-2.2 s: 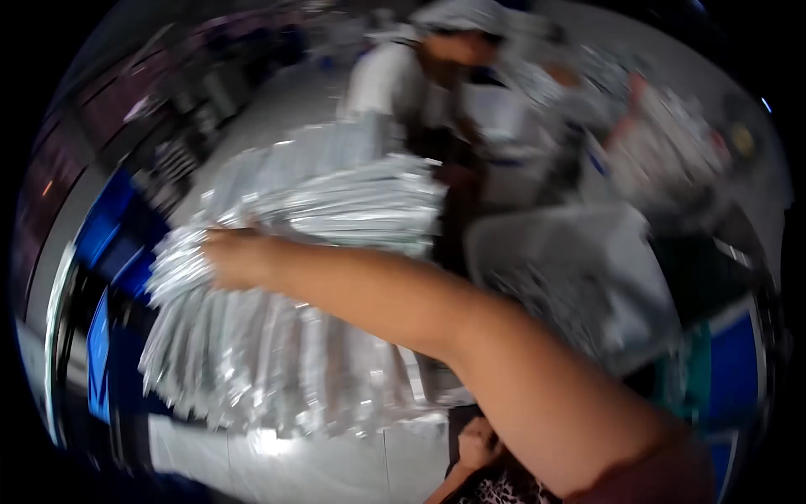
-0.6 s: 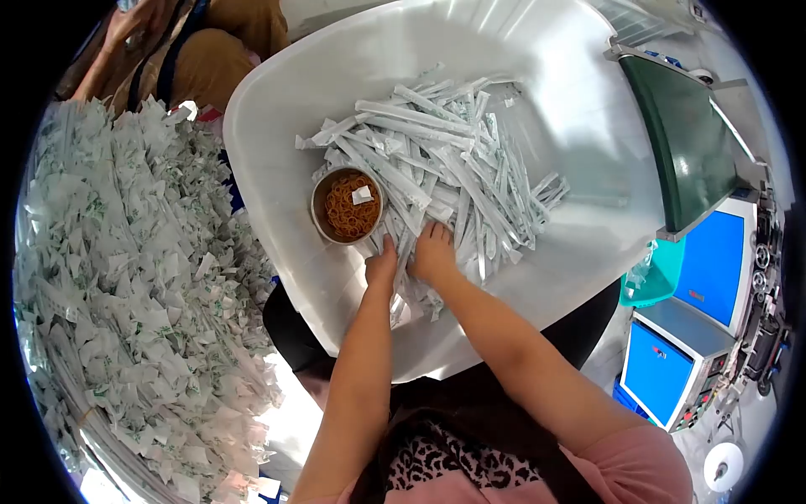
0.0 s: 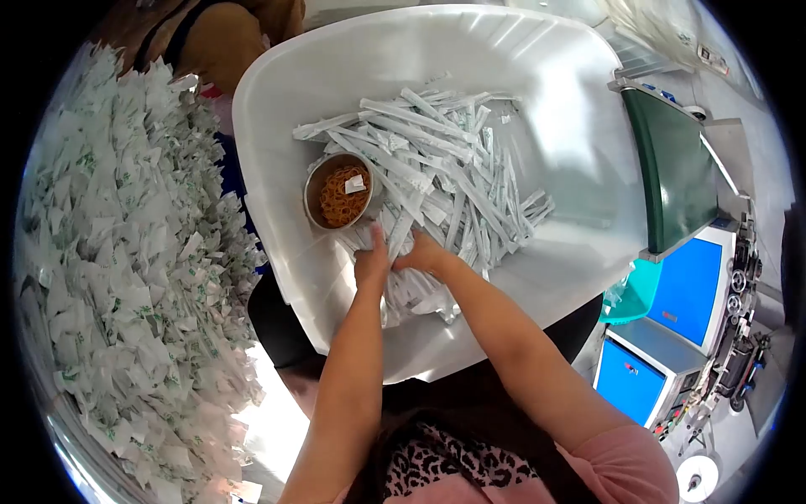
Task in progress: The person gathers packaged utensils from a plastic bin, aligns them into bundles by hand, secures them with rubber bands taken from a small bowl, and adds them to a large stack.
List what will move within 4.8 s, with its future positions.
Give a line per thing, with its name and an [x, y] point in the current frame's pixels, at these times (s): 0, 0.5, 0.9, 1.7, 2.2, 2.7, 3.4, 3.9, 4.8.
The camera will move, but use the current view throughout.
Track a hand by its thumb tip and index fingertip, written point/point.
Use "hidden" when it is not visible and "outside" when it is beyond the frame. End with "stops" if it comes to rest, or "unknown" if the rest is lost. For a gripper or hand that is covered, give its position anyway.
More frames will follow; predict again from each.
bundle of white packaged utensils: [405, 275] [438, 253] [526, 264] [364, 337] [400, 339] [444, 333] [437, 409] [364, 388] [370, 469]
left hand: [375, 227]/[365, 256] [398, 249]/[374, 251] [393, 260]/[360, 249] [372, 362]/[371, 294] [371, 303]/[375, 267] [440, 305]/[454, 278] [418, 389]/[469, 357] [350, 378]/[385, 345] [399, 463]/[409, 414]
right hand: [395, 269]/[409, 234] [448, 272]/[455, 237] [564, 305]/[553, 271] [460, 378]/[448, 343] [485, 367]/[493, 361] [476, 333]/[465, 317] [391, 334]/[365, 311] [401, 169]/[394, 150] [308, 476]/[277, 446]

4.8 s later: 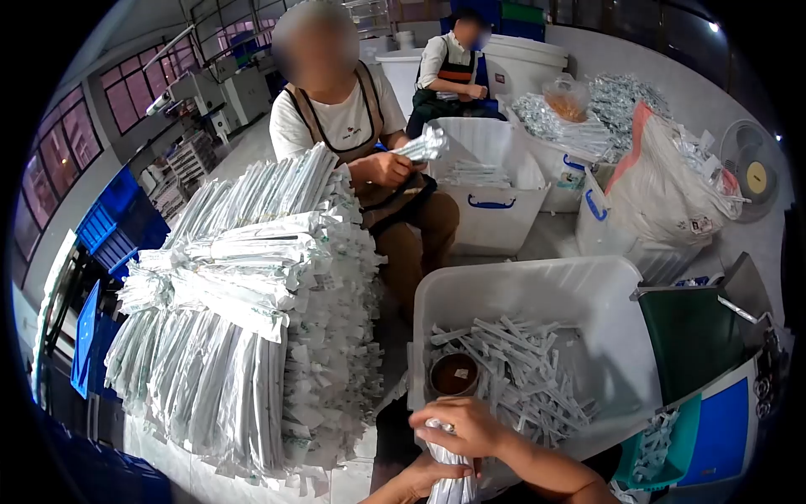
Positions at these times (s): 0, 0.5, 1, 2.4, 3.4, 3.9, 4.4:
bundle of white packaged utensils: [451, 464] [432, 447] [421, 432] [469, 491] [409, 478] [209, 301] hidden
left hand: [467, 470]/[478, 452] [435, 444]/[446, 430] [420, 435]/[432, 427] [470, 501]/[496, 479] outside/[475, 498] outside [441, 459]/[441, 450]
right hand: [425, 439]/[421, 415] [461, 473]/[450, 463] [449, 388]/[451, 389] [544, 481]/[550, 476] outside/[428, 482] [212, 343]/[191, 295] [516, 392]/[522, 381]

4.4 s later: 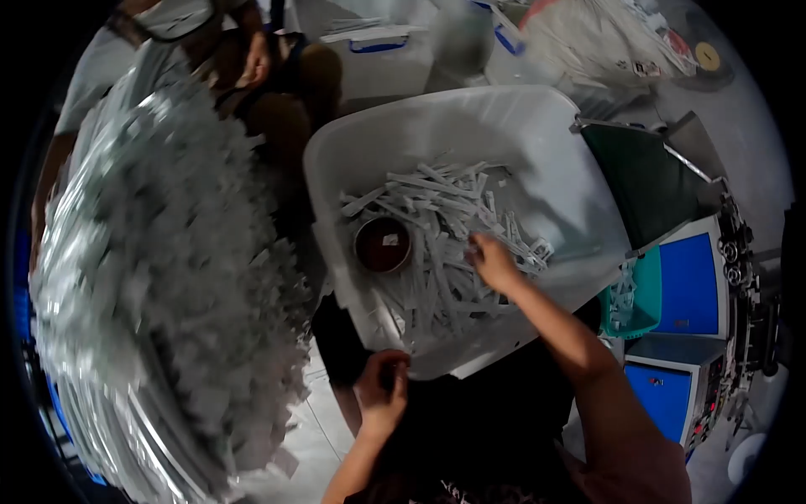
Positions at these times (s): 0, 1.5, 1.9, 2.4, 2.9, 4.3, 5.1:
bundle of white packaged utensils: hidden [425, 323] [435, 317] [471, 313] [526, 327] [465, 277] [489, 356]
left hand: [405, 365]/[400, 354] [394, 282]/[409, 301] [399, 282]/[418, 298] [453, 295]/[464, 297] [537, 310]/[549, 312] [489, 323]/[490, 283] [502, 399]/[509, 376]
right hand: [465, 250]/[469, 236] [430, 312]/[430, 296] [427, 301]/[430, 302] [469, 306]/[475, 303] [544, 345]/[548, 335] [509, 237]/[491, 207] [514, 327]/[501, 248]

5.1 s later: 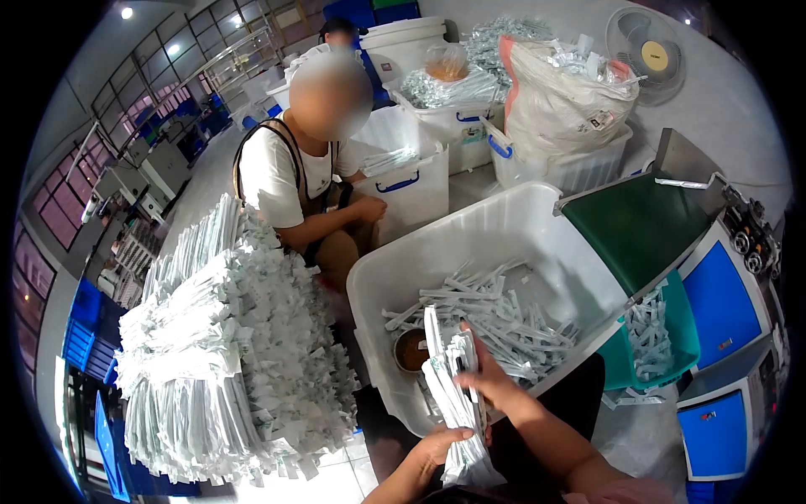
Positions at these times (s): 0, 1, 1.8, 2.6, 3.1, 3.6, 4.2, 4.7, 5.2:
bundle of white packaged utensils: [456, 401] [447, 418] [451, 416] [452, 408] [457, 409] [449, 408] [411, 407] [398, 389] [401, 388]
left hand: [469, 433]/[488, 423] [444, 416]/[465, 395] [440, 404]/[463, 382] [447, 394]/[474, 374] [475, 396]/[482, 387] [450, 396]/[475, 386] [407, 406]/[420, 378] [398, 386]/[403, 373] [401, 380]/[407, 369]
right hand: [458, 372]/[462, 327] [421, 342]/[413, 342] [452, 385]/[462, 382] [452, 361]/[460, 364] [438, 346]/[435, 335] [420, 366]/[421, 360] [442, 468]/[430, 462] [423, 357]/[420, 353] [421, 354]/[421, 355]

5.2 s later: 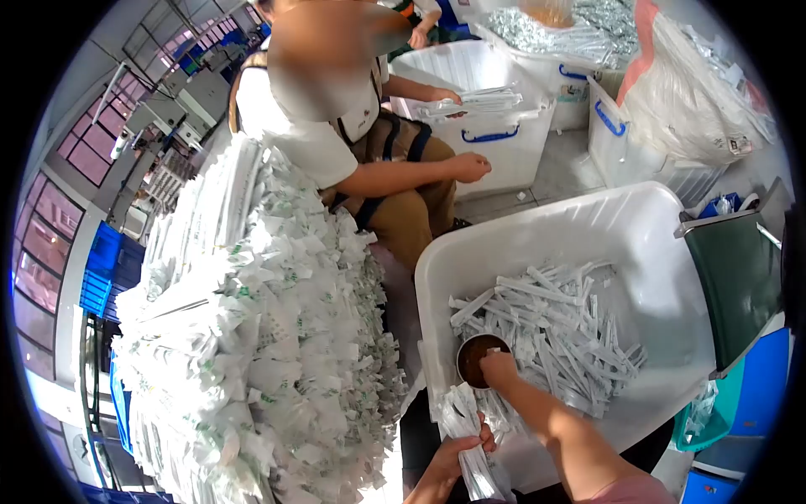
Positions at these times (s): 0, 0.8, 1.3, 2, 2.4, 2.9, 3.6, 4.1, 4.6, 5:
bundle of white packaged utensils: [472, 447] [520, 503] outside outside [482, 462] [179, 276] hidden hidden hidden hidden
left hand: [475, 441]/[483, 419] outside/[551, 473] outside outside outside [462, 477]/[438, 466] [452, 449]/[444, 441] [456, 440]/[451, 435] [525, 404]/[513, 412] [506, 395]/[477, 405]
right hand: [488, 367]/[488, 368] [562, 439]/[567, 433] outside/[535, 491] outside/[502, 495] outside/[478, 444] [181, 282]/[166, 256] [546, 397]/[548, 395] [513, 412]/[531, 393] [545, 403]/[551, 392] [515, 409]/[529, 392]

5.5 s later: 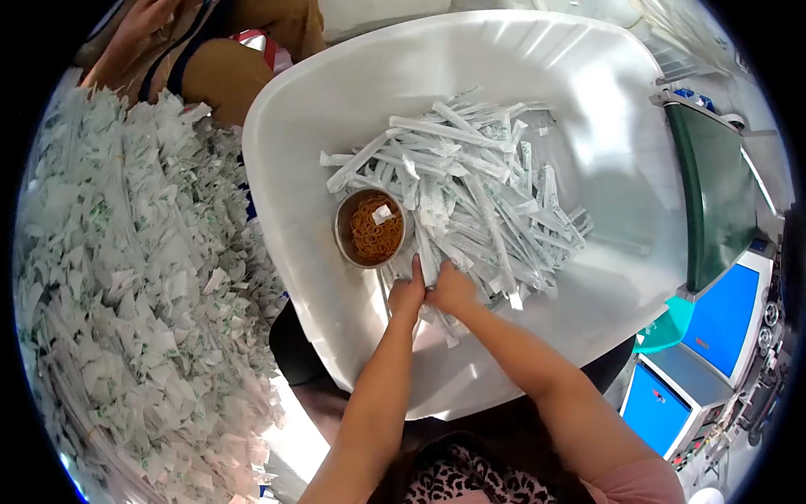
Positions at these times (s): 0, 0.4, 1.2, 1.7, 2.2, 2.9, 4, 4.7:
bundle of white packaged utensils: [435, 302] [444, 297] [470, 307] [532, 370] [552, 430] [472, 447] [440, 446] [336, 386]
left hand: [420, 259]/[403, 286] [410, 256]/[418, 281] [370, 251]/[375, 245] [382, 293]/[398, 292] [561, 433]/[588, 392] [458, 438]/[475, 407] [435, 450]/[485, 406] [352, 412]/[358, 368]
right hand: [421, 300]/[448, 270] [421, 285]/[433, 264] [468, 321]/[481, 296] [552, 423]/[546, 392] [522, 485]/[524, 451] [503, 474]/[501, 468] [412, 399]/[407, 384] [384, 241]/[385, 239]

